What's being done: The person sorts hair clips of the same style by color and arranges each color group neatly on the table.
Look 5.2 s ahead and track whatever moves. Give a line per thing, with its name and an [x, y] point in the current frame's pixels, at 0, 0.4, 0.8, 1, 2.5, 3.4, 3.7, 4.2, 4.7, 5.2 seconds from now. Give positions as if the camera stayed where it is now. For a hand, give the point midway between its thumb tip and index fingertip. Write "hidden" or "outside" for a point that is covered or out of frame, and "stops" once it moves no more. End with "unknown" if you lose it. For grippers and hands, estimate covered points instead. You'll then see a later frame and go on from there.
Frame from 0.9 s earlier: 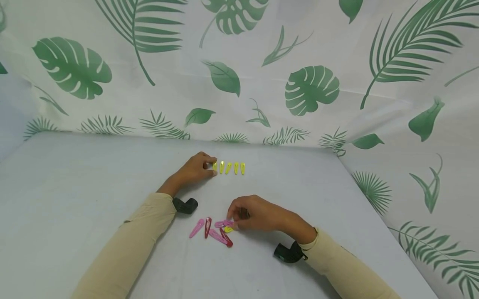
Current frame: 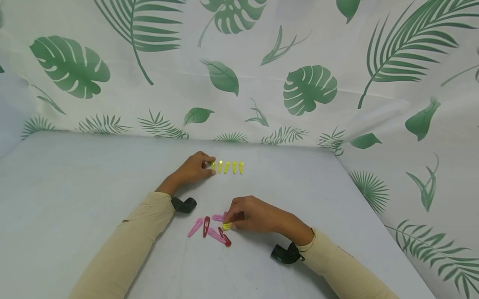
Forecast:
yellow hair clip: [228, 227] [228, 230] [228, 223] [229, 216] [252, 176] [249, 167] stops
left hand: [223, 165] [223, 164] [223, 165] [223, 165] [223, 165] [223, 164] [223, 164] [222, 162] [220, 169] [221, 195]
right hand: [236, 226] [238, 228] [238, 224] [236, 217] [255, 173] [256, 163] [255, 163] [258, 158] [243, 177] [234, 205]

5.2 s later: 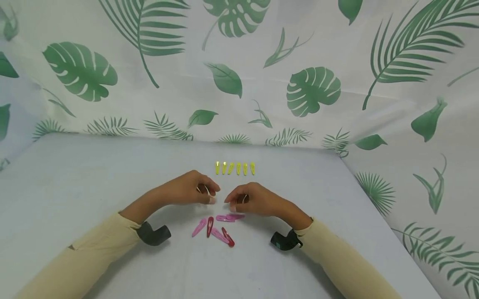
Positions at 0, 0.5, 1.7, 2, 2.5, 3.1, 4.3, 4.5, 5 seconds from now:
pink hair clip: [199, 228] [201, 227] [206, 195] [209, 188] [213, 185] stops
pink hair clip: [236, 216] [233, 218] [237, 204] [236, 199] [231, 190] [227, 185] stops
left hand: [225, 196] [216, 221] [219, 194] [223, 185] [225, 180] [224, 179] [224, 177] [226, 182] [226, 184]
right hand: [238, 206] [237, 216] [240, 200] [239, 195] [236, 185] [233, 178] [232, 177] [234, 175] [234, 195]

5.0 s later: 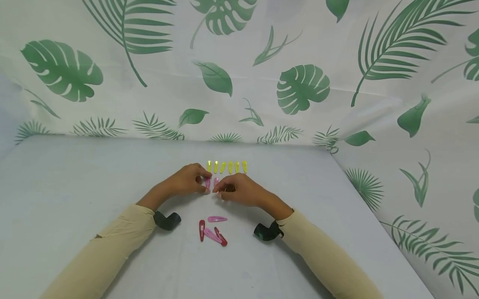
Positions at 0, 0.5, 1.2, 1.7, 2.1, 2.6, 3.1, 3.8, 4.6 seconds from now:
pink hair clip: [217, 219] [213, 219] [213, 223] [212, 219] [211, 218] [219, 202] [222, 193] [223, 185] [224, 183]
right hand: [226, 194] [220, 217] [219, 225] [219, 222] [220, 220] [225, 203] [229, 191] [231, 180] [231, 179]

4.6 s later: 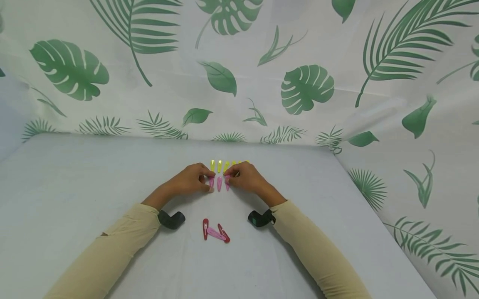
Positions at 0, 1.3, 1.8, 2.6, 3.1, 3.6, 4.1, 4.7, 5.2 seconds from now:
pink hair clip: [215, 233] [215, 233] [215, 233] [212, 237] [212, 236] [213, 223] [221, 206] [233, 195] [235, 189]
right hand: [235, 179] [224, 210] [222, 226] [220, 238] [221, 237] [219, 223] [226, 205] [238, 191] [242, 184]

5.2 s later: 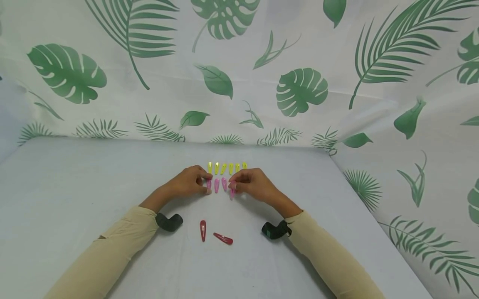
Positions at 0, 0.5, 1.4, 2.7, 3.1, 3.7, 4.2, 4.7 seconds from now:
red hair clip: [203, 230] [203, 230] [203, 230] [203, 230] [204, 229] [203, 229] [204, 225] [204, 215]
red hair clip: [223, 238] [223, 238] [223, 238] [223, 238] [222, 240] [221, 240] [227, 233] [228, 220]
left hand: [219, 184] [220, 184] [220, 183] [215, 219] [217, 226] [216, 227] [218, 219] [217, 208]
right hand: [239, 185] [239, 180] [238, 179] [230, 222] [233, 238] [234, 238] [233, 224] [230, 212]

